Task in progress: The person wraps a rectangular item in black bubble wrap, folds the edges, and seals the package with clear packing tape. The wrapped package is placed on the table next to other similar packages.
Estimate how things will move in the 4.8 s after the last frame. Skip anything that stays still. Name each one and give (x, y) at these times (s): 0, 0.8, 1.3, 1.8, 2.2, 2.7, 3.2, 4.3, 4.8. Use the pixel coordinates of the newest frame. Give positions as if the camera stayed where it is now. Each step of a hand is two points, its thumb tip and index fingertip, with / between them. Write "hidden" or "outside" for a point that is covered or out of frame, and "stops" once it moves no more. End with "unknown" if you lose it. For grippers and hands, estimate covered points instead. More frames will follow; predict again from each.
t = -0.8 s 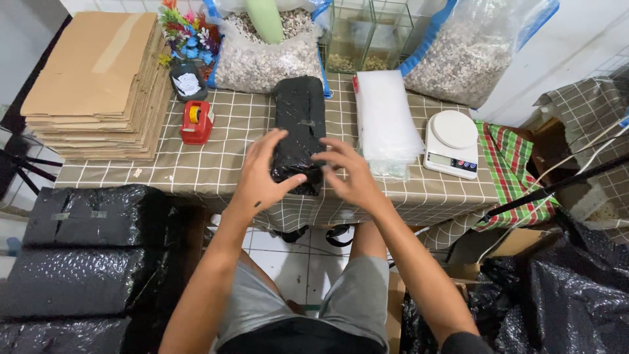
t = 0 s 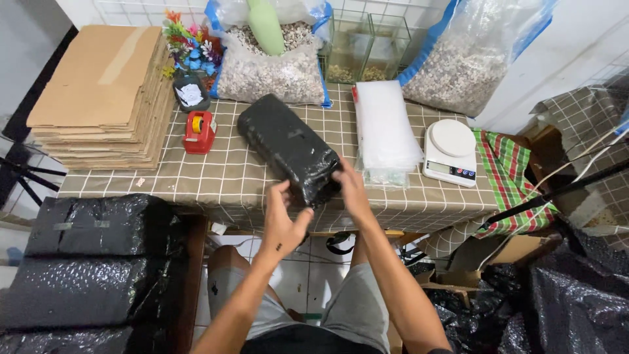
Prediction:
black bubble-wrapped package: (290, 148) (312, 126) (312, 136) (312, 139) (311, 137) stops
left hand: (311, 210)/(288, 180) (302, 204)/(288, 150) (302, 196)/(286, 151) (278, 183)/(280, 177) (281, 180)/(278, 174) (281, 184)/(282, 177) (281, 185)/(291, 175) (289, 180)/(300, 171) (295, 173)/(296, 171)
right hand: (333, 172)/(330, 153) (346, 174)/(344, 159) (329, 183)/(338, 163) (322, 183)/(324, 174) (300, 186)/(298, 180) (302, 187)/(296, 178) (296, 192)/(293, 177) (300, 178)/(303, 180) (317, 182)/(312, 172)

